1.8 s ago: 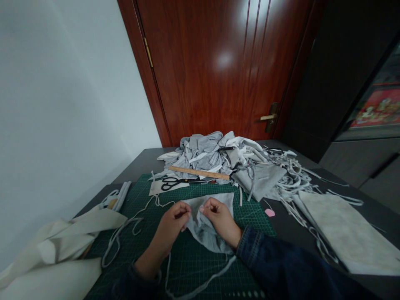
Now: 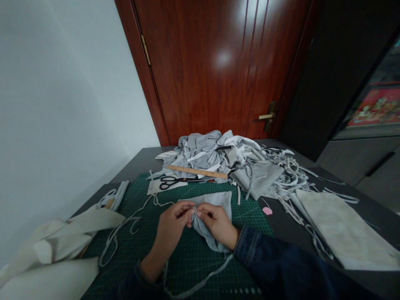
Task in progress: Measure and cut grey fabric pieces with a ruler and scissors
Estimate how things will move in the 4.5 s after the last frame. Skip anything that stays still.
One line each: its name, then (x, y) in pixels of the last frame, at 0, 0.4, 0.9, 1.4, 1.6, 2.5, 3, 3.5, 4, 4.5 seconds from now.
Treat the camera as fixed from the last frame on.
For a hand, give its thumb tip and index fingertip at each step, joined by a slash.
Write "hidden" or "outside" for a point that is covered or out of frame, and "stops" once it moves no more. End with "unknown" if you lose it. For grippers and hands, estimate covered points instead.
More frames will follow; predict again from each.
wide grey fabric piece: (208, 225) (201, 215) (193, 190) (186, 189) (184, 187) (189, 189) (183, 192) (203, 197) (198, 173) (200, 165)
left hand: (194, 210)/(195, 207) (181, 197)/(182, 197) (170, 166)/(169, 165) (169, 153)/(167, 152) (158, 149)/(157, 147) (153, 152)/(149, 150) (151, 155)/(148, 154) unknown
right hand: (196, 212)/(195, 219) (206, 215)/(196, 207) (218, 197)/(210, 202) (209, 203)/(205, 195) (208, 194)/(216, 195) (224, 169)/(237, 176) (221, 180)/(229, 183) (236, 175)/(235, 173) (235, 162)/(230, 164) (239, 157)/(236, 158)

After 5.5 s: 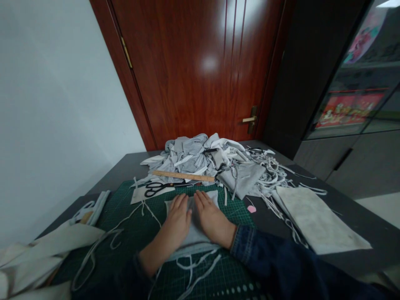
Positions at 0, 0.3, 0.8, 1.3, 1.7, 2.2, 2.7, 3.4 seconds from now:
wide grey fabric piece: (194, 225) (197, 224) (195, 225) (197, 221) (213, 228) (216, 220) (298, 186) (303, 217)
left hand: (186, 209)/(189, 198) (194, 220)/(186, 203) (168, 216)/(163, 217) (175, 203)/(179, 194) (211, 202)/(213, 194) (211, 194)/(208, 187) (279, 166)/(273, 162) (310, 210)/(303, 191)
right hand: (202, 211)/(193, 196) (199, 218)/(207, 196) (218, 207)/(217, 199) (219, 209)/(211, 198) (213, 200)/(214, 202) (214, 208)/(208, 184) (303, 191)/(299, 179) (310, 214)/(303, 200)

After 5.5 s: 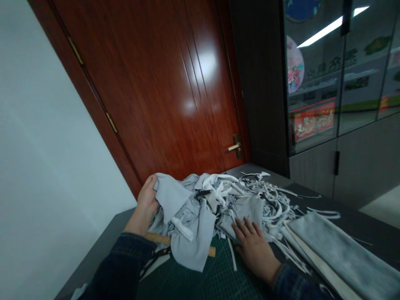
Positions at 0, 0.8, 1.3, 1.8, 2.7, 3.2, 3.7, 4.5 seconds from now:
square grey fabric piece: (171, 194) (194, 258) outside outside (199, 281) (186, 247) stops
small grey fabric piece: hidden hidden hidden hidden hidden (188, 188) (184, 182) (202, 276)
left hand: (159, 172)/(159, 177) (183, 218)/(183, 217) outside outside (188, 279)/(186, 276) (192, 194)/(192, 194) (176, 167)/(179, 166) (193, 261)/(201, 245)
right hand: (242, 249)/(232, 226) (210, 250)/(216, 239) outside outside/(229, 283) outside/(217, 298) outside/(219, 298) (222, 277)/(213, 274) (203, 260)/(201, 254)

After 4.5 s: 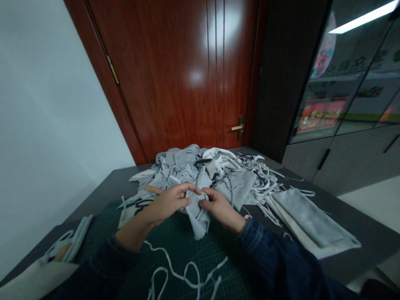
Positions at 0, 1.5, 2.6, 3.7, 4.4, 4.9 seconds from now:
small grey fabric piece: (198, 214) (204, 251) (205, 248) (200, 277) (197, 276) (203, 272)
wooden ruler: (155, 190) (165, 193) hidden (198, 232) (196, 223) (199, 221)
left hand: (193, 202)/(200, 194) (161, 195)/(168, 191) unknown
right hand: (199, 205)/(197, 202) (202, 228)/(191, 225) (212, 226)/(202, 230) (212, 256)/(210, 246) (205, 272)/(203, 242) (210, 266)/(208, 239)

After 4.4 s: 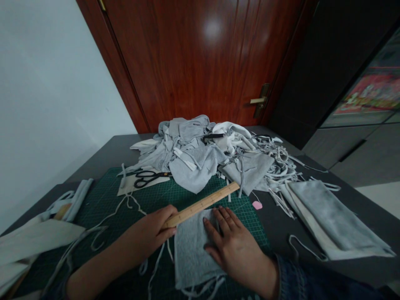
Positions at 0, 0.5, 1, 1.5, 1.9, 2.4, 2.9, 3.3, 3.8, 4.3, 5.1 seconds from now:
small grey fabric piece: (195, 252) (201, 250) (203, 252) (207, 248) (209, 245) (210, 244) (210, 244) (209, 247) (206, 246) (205, 246) (202, 245)
wooden ruler: (200, 206) (202, 204) (225, 191) (201, 217) (196, 218) (194, 217) (191, 217) (192, 214) (186, 213) stops
left hand: (173, 229)/(175, 224) (174, 227)/(180, 213) (195, 220)/(199, 208) (172, 232)/(182, 224) (165, 231)/(175, 223) (160, 224)/(169, 217) (160, 219)/(168, 213) (164, 217)/(175, 209) (187, 237)/(194, 234) (186, 243)/(188, 243) (172, 240)/(182, 229)
right hand: (204, 248)/(204, 221) (208, 244)/(209, 219) (207, 247)/(203, 241) (223, 233)/(217, 224) (227, 234)/(219, 225) (227, 231)/(224, 230) (229, 227)/(225, 231) (218, 236)/(205, 221) (221, 232)/(207, 220) (206, 221)/(203, 218) (208, 217)/(202, 209)

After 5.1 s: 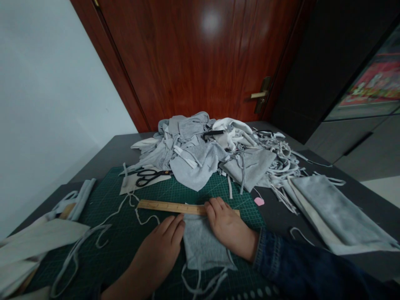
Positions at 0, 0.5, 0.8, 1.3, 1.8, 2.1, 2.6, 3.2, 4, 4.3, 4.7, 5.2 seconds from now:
small grey fabric piece: (204, 242) (205, 242) (205, 243) (203, 241) (202, 238) (202, 238) (201, 237) (194, 228) (194, 227) (194, 231) stops
wooden ruler: (188, 209) (188, 211) (190, 210) (189, 215) (192, 212) (189, 212) (190, 211) (233, 203) stops
pink tailor's chalk: (259, 201) (259, 201) (259, 201) (259, 201) (259, 201) (259, 201) (259, 201) (259, 201) (241, 186) (224, 195) (224, 198) (222, 199)
left hand: (174, 237)/(184, 226) (175, 224)/(185, 220) (186, 213)/(194, 207) (187, 217)/(194, 216) (185, 215)/(195, 213) (184, 215)/(193, 208) (181, 215)/(187, 214) (218, 197)/(223, 200) (244, 188)/(245, 187) (225, 195)/(227, 196) (223, 198)/(225, 201) (221, 198)/(221, 203)
right hand: (209, 214)/(204, 206) (208, 221)/(199, 209) (206, 221)/(198, 208) (208, 236)/(201, 220) (212, 240)/(208, 225) (213, 242)/(207, 226) (211, 242)/(207, 226) (193, 253)/(198, 213) (194, 247)/(197, 212) (194, 255)/(197, 214) stops

